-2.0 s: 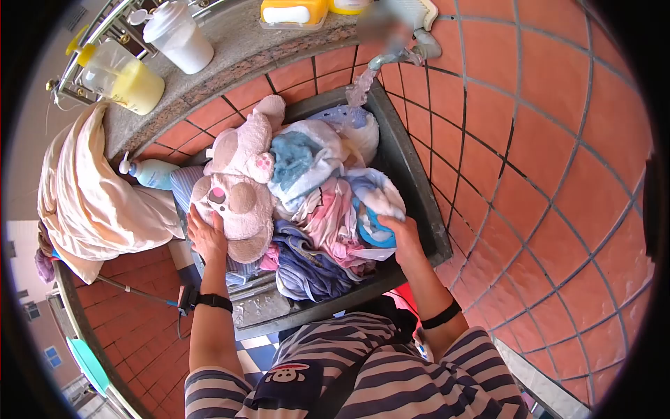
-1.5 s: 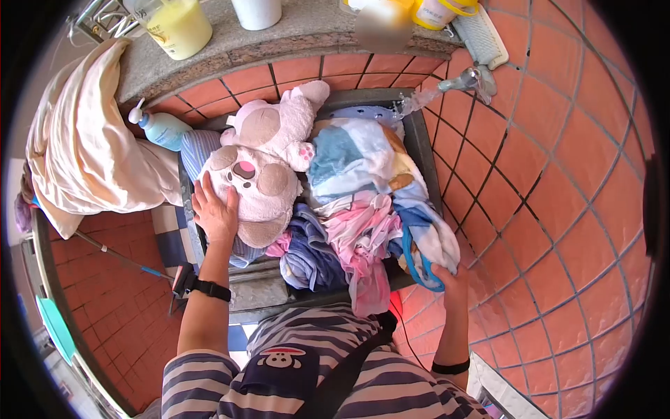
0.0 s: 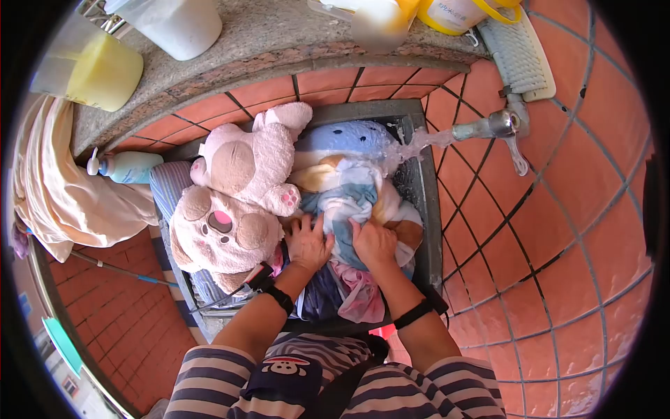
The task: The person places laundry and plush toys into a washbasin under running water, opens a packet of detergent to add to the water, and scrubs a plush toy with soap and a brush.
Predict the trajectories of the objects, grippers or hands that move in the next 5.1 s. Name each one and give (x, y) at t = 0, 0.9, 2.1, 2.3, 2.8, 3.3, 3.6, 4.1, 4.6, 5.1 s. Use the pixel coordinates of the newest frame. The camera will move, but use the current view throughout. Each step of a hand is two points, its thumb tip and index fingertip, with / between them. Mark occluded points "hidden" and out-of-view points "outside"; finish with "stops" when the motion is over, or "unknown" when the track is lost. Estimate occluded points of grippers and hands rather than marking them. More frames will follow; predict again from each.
pink plush bear: (239, 197) (239, 200) (286, 212) (282, 212) (280, 206) (286, 181) (286, 179) (271, 218) stops
blue and white patterned blanket: (354, 204) (355, 220) (355, 220) (355, 220) (355, 220) (355, 220) (355, 220) (355, 220) (372, 231) (369, 230)
blue spotted plush toy: (345, 140) (330, 155) (344, 165) (345, 159) (370, 199) (369, 166) (362, 157) (374, 167) stops
blue striped pillow: (171, 191) (171, 191) (171, 191) (171, 191) (171, 191) (171, 191) (171, 191) (171, 191) (195, 246) (193, 252)
left hand: (330, 235)/(321, 212) (251, 194)/(213, 163) (302, 172)/(297, 153) (304, 169)/(297, 160) (310, 256)/(285, 224) (314, 207)/(297, 193) (311, 204)/(294, 190) (250, 257)/(215, 235) (234, 273)/(198, 245) (231, 275)/(198, 249)
right hand: (352, 222)/(367, 229) (343, 172)/(362, 151) (341, 159)/(353, 139) (340, 148)/(357, 129) (367, 246)/(384, 227) (363, 178)/(372, 155) (366, 162)/(374, 152) (345, 244)/(368, 209) (335, 258)/(367, 218) (363, 246)/(389, 213)

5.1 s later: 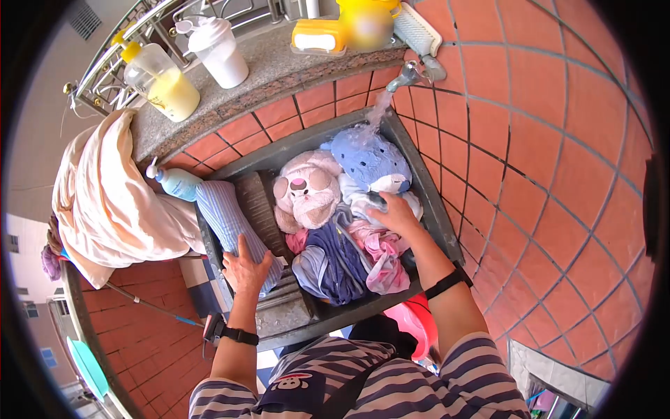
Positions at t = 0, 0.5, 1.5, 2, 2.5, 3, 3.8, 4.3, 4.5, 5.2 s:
blue and white patterned blanket: (375, 203) (388, 189) stops
blue spotted plush toy: (371, 160) (371, 160) (349, 187) (322, 233) (324, 215) (337, 241) (287, 289) stops
blue striped pillow: (234, 230) (235, 227) (238, 232) (240, 231) (242, 232) (241, 230) (335, 191) (401, 189) stops
left hand: (267, 254)/(238, 233) (260, 252)/(233, 235) (256, 248)/(234, 233) (255, 248)/(233, 233) (256, 249)/(232, 233) (259, 256)/(218, 251) (327, 259)/(323, 223) (251, 249)/(362, 200) (229, 258)/(350, 194) (209, 268)/(317, 188)
right hand: (370, 208)/(385, 180) (413, 88)/(430, 74) (347, 226)/(345, 208) (338, 247)/(338, 212) (330, 209)/(335, 177) (369, 222)/(390, 189) (401, 237)/(396, 238) (443, 222)/(437, 221) (434, 216)/(428, 215) (379, 287)/(372, 272)

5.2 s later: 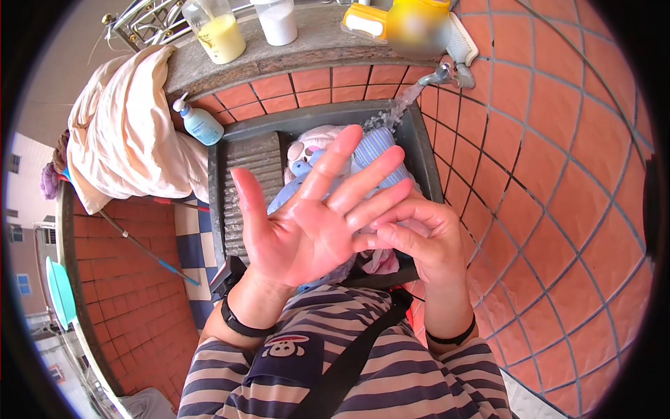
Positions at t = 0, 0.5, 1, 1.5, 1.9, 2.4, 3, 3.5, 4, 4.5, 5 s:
blue spotted plush toy: (293, 201) (293, 201) (293, 201) (293, 201) (293, 201) (300, 237) (333, 144) (342, 123) (342, 136) (292, 193) (216, 229)
left hand: (239, 163)/(351, 125) (210, 308)/(317, 142) (214, 327)/(282, 148) (238, 201)/(254, 137) (211, 196)/(242, 180) (295, 226)/(289, 215) (348, 197)/(323, 162) (363, 160)/(358, 149) (362, 156)/(356, 145) (298, 194)/(298, 187) (231, 203)/(223, 198)
right hand: (381, 235)/(376, 220) (345, 242)/(350, 225) (355, 248)/(354, 241) (423, 214)/(417, 213) (454, 205)/(458, 204) (338, 219)/(359, 209) (379, 178)/(404, 156) (373, 156)/(378, 148) (373, 154)/(378, 148) (363, 189)/(365, 188) (307, 186)/(306, 187)

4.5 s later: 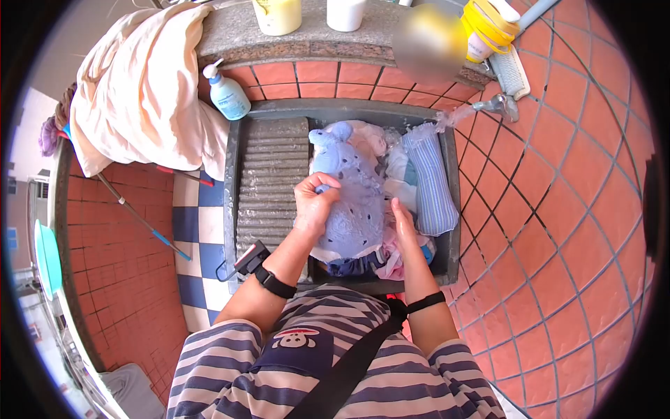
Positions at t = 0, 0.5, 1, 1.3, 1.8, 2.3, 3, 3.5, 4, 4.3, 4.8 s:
blue spotted plush toy: (349, 199) (297, 216) (226, 241) (198, 240) (273, 200) (276, 200) (289, 183) (311, 221) (307, 229) stops
left hand: (337, 194)/(339, 187) (266, 194)/(256, 186) (221, 244)/(206, 230) (236, 235)/(217, 197) (248, 242)/(240, 243) (249, 238)/(241, 241) (257, 211)/(252, 213) (292, 258)/(279, 238) (411, 330)/(428, 317) (406, 335)/(424, 328) (327, 333)/(334, 321)
right hand: (395, 196)/(392, 194) (355, 189)/(346, 187) (246, 194)/(235, 157) (217, 163)/(207, 124) (328, 115)/(335, 115) (423, 175)/(421, 187) (399, 356)/(391, 359) (337, 385)/(337, 384) (243, 390)/(245, 391) (260, 385)/(259, 386) (352, 394)/(360, 394)

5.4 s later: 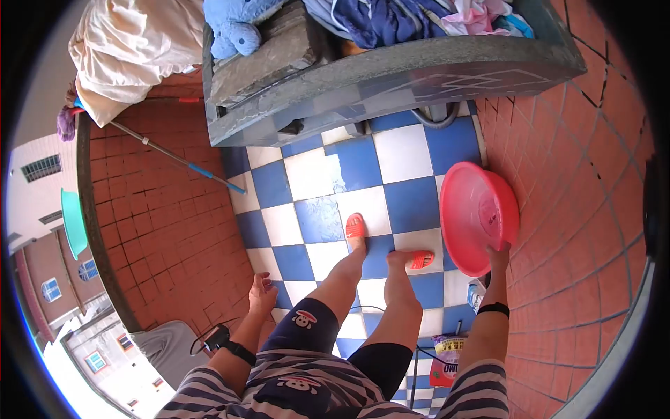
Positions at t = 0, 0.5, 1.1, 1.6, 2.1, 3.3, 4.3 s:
red plastic basin: (478, 218) (355, 200) (266, 195) stops
white and blue Walch detergent pouch: (476, 295) (476, 295) (476, 295) (476, 295) (475, 301) (565, 371) hidden
left hand: (273, 286)/(266, 272) (276, 308)/(269, 297) (270, 292)/(266, 280) (283, 265)/(283, 250) (318, 251)/(320, 236) unknown
right hand: (486, 242)/(501, 236) (366, 222)/(377, 222) (426, 271)/(435, 275) (483, 322)/(497, 321) (475, 320)/(477, 322) unknown

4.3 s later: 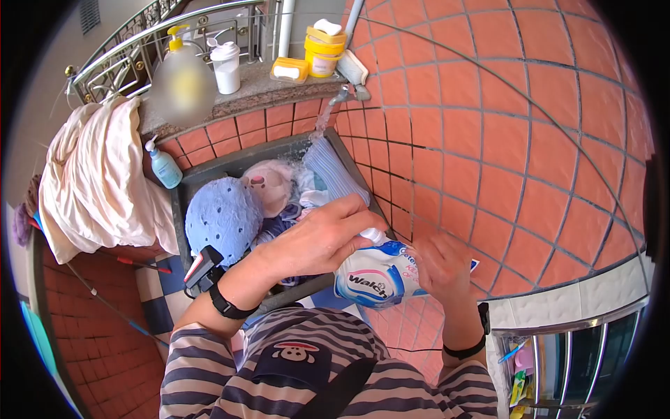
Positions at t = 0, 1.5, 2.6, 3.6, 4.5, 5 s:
white and blue Walch detergent pouch: (385, 274) (359, 191) (347, 198) (361, 266) (399, 350) (419, 407)
small white screw cap: (372, 235) hidden hidden (350, 216) (410, 316) (428, 403)
left hand: (370, 240)/(377, 220) (344, 210)/(357, 208) (308, 227)/(326, 230) (354, 225)/(354, 209) (401, 317)/(418, 313) (420, 406)/(432, 405)
right hand: (415, 247)/(421, 245) (319, 135)/(327, 133) (346, 143)/(351, 149) (376, 250)/(386, 240) (413, 349)/(423, 346) outside/(429, 418)

